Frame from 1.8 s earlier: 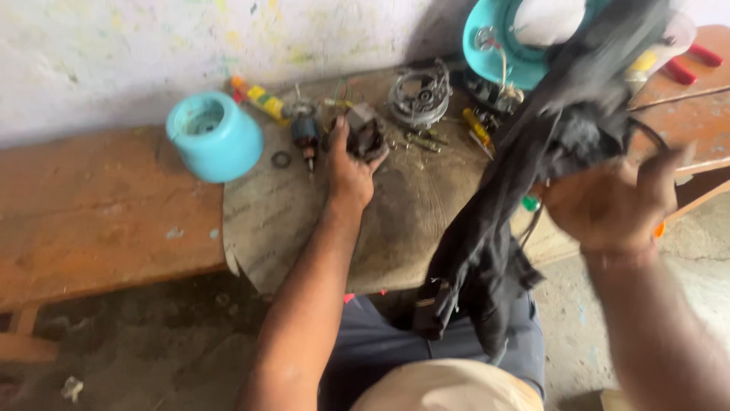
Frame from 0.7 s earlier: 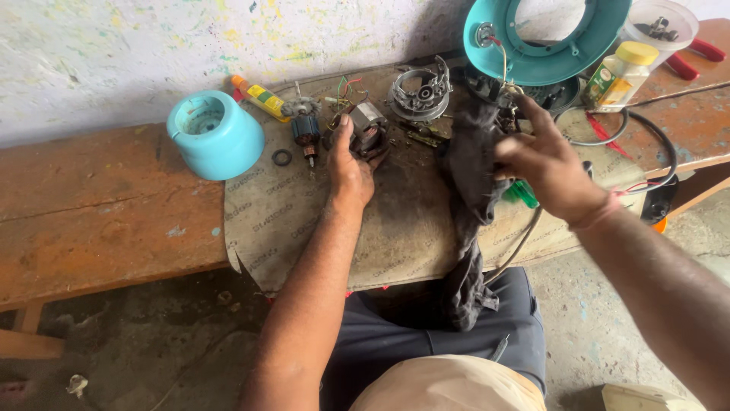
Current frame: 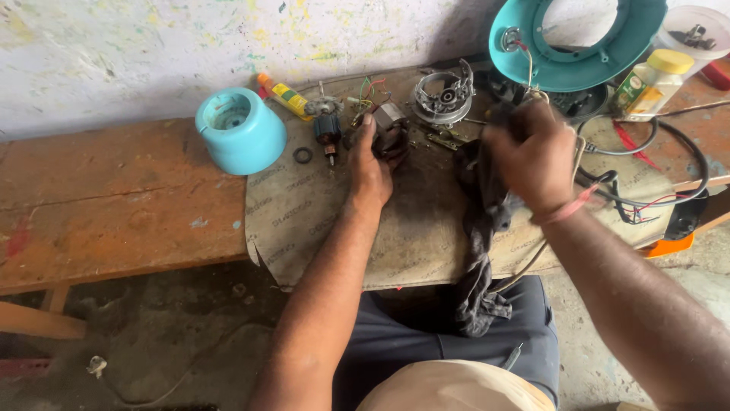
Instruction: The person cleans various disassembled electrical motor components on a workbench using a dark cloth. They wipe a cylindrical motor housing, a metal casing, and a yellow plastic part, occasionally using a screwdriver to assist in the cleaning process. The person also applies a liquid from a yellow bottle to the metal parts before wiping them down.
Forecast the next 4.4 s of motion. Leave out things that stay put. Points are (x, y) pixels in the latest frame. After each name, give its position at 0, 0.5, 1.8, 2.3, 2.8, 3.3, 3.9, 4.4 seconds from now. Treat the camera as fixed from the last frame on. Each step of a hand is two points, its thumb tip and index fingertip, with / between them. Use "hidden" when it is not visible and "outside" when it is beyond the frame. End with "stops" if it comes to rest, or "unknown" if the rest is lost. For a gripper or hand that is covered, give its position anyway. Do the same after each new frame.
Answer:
dark cloth rag: (485, 205) (476, 183) (474, 178) (478, 179) (494, 181) (411, 154) (411, 157) (452, 163)
left hand: (366, 122)/(377, 111) (365, 124)/(381, 121) (372, 122)/(386, 120) (368, 123)/(383, 121) (352, 127)/(376, 118) (371, 125)/(402, 120) (373, 125)/(398, 120) (374, 128)/(396, 118)
right hand: (491, 133)/(501, 121) (404, 188)/(386, 152) (397, 175)/(391, 150) (405, 172)/(395, 152) (526, 141)/(516, 124) (423, 139)/(401, 127) (422, 164)/(403, 138) (401, 138)/(398, 131)

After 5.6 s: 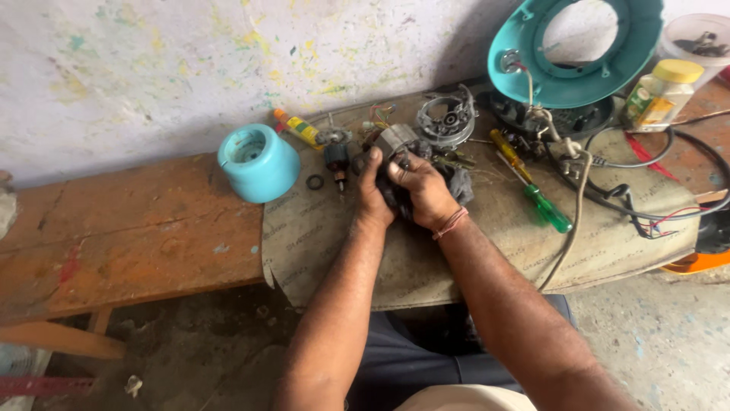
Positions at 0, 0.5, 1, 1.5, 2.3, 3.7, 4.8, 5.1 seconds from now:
dark cloth rag: (445, 180) (448, 182) (491, 229) (476, 228) (480, 226) (491, 197) (430, 155) (435, 147)
motor stator with coloured wires: (396, 145) (395, 147) (386, 156) (384, 164) (400, 172) (375, 179) stops
small metal bearing bracket: (453, 115) (453, 115) (453, 115) (453, 115) (453, 115) (412, 120) (410, 139) (417, 140)
left hand: (373, 151)/(386, 137) (372, 150)/(390, 138) (406, 172)/(378, 132) (411, 182)/(378, 150) (406, 205)/(381, 150) (386, 101)/(388, 111) (385, 131)/(401, 109) (388, 127)/(408, 109)
right hand: (390, 163)/(383, 157) (387, 170)/(381, 158) (506, 184)/(505, 178) (469, 227)/(472, 211) (471, 227)/(476, 217) (522, 151)/(515, 140) (419, 186)/(400, 147) (423, 198)/(414, 160)

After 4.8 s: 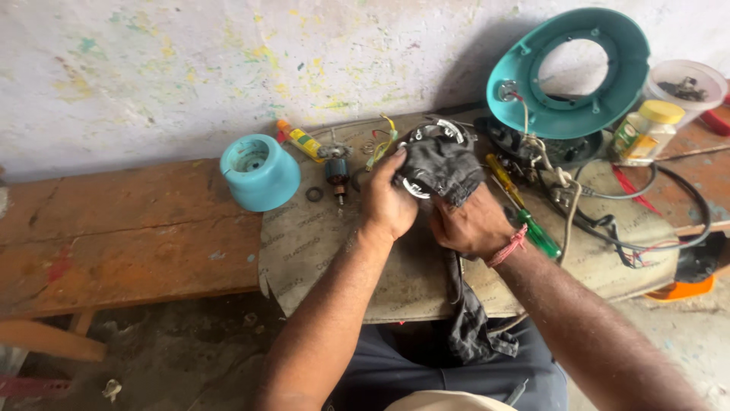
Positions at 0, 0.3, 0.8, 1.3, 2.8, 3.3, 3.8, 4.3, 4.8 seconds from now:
dark cloth rag: (445, 177) (447, 170) (452, 168) (446, 182) (462, 256) (458, 261) (459, 263) (433, 264) (440, 256)
motor stator with coloured wires: (407, 198) (407, 198) (407, 198) (407, 198) (407, 198) (406, 195) (328, 180) (308, 208) (308, 208)
small metal bearing bracket: (424, 160) (431, 162) (432, 159) (430, 168) (479, 180) (465, 207) (466, 210) (405, 196) (413, 206)
left hand: (403, 151)/(418, 132) (407, 148)/(426, 133) (404, 148)/(416, 132) (410, 158)/(426, 142) (385, 199)/(352, 170) (414, 221)/(379, 144) (349, 207)/(287, 152) (330, 225)/(275, 190) (331, 228)/(270, 188)
right hand: (432, 205)/(417, 167) (433, 216)/(427, 180) (446, 197)/(436, 170) (444, 206)/(436, 186) (500, 174)/(504, 182) (484, 197)/(491, 200) (484, 199)/(491, 199) (420, 183)/(438, 187) (432, 208)/(452, 199)

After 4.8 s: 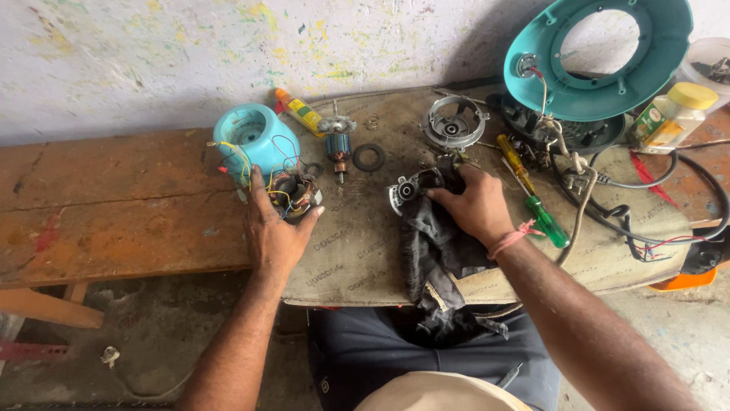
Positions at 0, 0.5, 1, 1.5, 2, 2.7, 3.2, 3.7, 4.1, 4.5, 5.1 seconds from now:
dark cloth rag: (439, 245) (450, 234) (487, 221) (398, 272) (350, 237) (340, 262) (347, 273) (347, 273) (350, 275) (483, 273) (471, 290)
small metal bearing bracket: (411, 190) (410, 194) (410, 194) (410, 194) (410, 194) (410, 194) (410, 194) (410, 194) (410, 194) (410, 194) (382, 131)
flat yellow plastic part: (454, 162) (454, 162) (454, 162) (454, 162) (454, 159) (475, 147) (485, 136) (381, 116) (373, 121) (392, 141) (370, 119)
left hand: (321, 211)/(252, 168) (319, 219)/(245, 176) (332, 231)/(272, 202) (399, 250)/(398, 228) (352, 199)/(328, 162) (361, 242)/(378, 165) (386, 169)/(384, 139) (369, 94)/(395, 90) (338, 82)/(396, 90) (417, 159)/(394, 142) (368, 138)/(361, 126)
right hand: (431, 192)/(453, 182) (481, 180)/(489, 172) (549, 182)/(548, 180) (402, 299)/(394, 255) (479, 161)/(484, 158) (507, 165)/(500, 168) (500, 166)/(499, 168) (409, 206)/(420, 195) (367, 245)/(368, 240) (562, 175)/(546, 181) (469, 194)/(483, 193)

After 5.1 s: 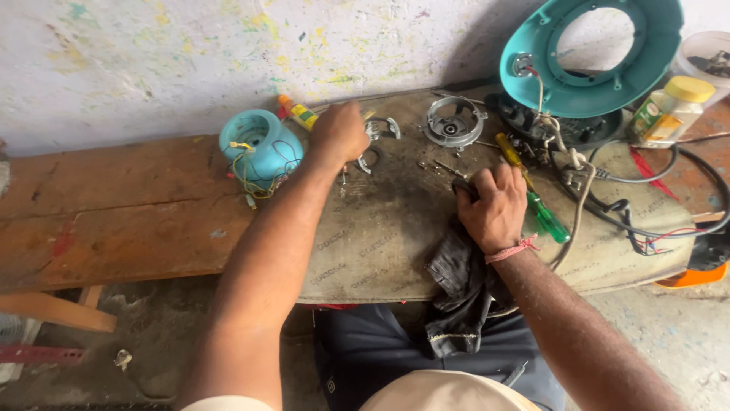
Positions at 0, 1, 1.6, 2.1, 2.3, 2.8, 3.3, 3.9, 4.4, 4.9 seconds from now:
dark cloth rag: (462, 276) (455, 269) (445, 262) (442, 260) (448, 261) (448, 268) (445, 263) (439, 256) stops
small metal bearing bracket: (379, 128) (364, 135) stops
flat yellow plastic part: (366, 116) (411, 165) (405, 155) (404, 151) (406, 151) (402, 153) (400, 148) (406, 132) (406, 144) (406, 142)
left hand: (365, 135)/(359, 124) (400, 147)/(413, 146) (396, 152)/(409, 148) (395, 150)/(404, 146) (396, 152)/(409, 148) (395, 154)/(404, 152) (392, 152)/(401, 149) (396, 139)/(408, 135) (396, 141)/(409, 140) (392, 139)/(410, 133)
right hand: (463, 187)/(476, 186) (446, 171)/(449, 160) (421, 187)/(403, 171) (413, 166)/(404, 143) (416, 184)/(402, 167) (414, 180)/(403, 162) (412, 172)/(402, 149) (417, 158)/(409, 136) (424, 179)/(417, 165) (418, 177)/(409, 156)

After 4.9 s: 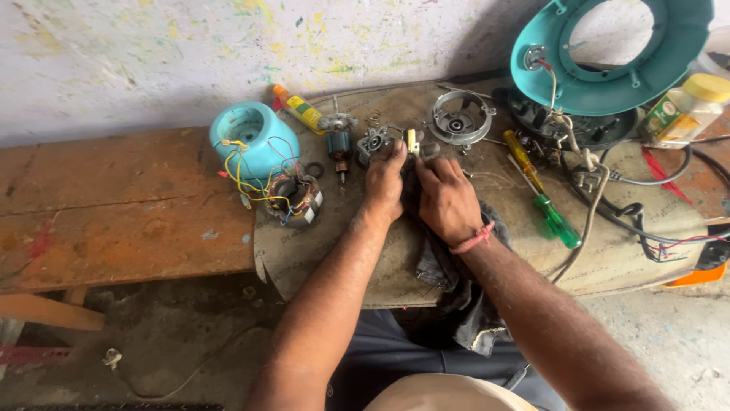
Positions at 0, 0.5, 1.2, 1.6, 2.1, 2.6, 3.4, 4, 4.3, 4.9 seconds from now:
flat yellow plastic part: (412, 145) (405, 144) (406, 146) (406, 141) (409, 141) (404, 141) (412, 149) (405, 158) (402, 150) (401, 125)
green-handled screwdriver: (549, 212) (549, 212) (549, 212) (549, 212) (549, 212) (549, 212) (485, 222) (444, 228) (540, 207) (442, 191)
left hand: (396, 141)/(415, 135) (387, 137)/(407, 129) (391, 135)/(409, 130) (390, 134)/(410, 125) (390, 137)/(405, 129) (391, 136)/(409, 126) (396, 141)/(402, 138) (392, 152)/(392, 147) (385, 144)/(391, 139) (381, 100)/(404, 98)
right hand: (426, 184)/(417, 162) (416, 187)/(406, 167) (418, 184)/(413, 172) (416, 175)/(415, 166) (415, 178)/(416, 171) (411, 187)/(409, 176) (541, 207)/(539, 189) (472, 265)/(447, 224) (536, 225)/(531, 196) (453, 203)/(449, 179)

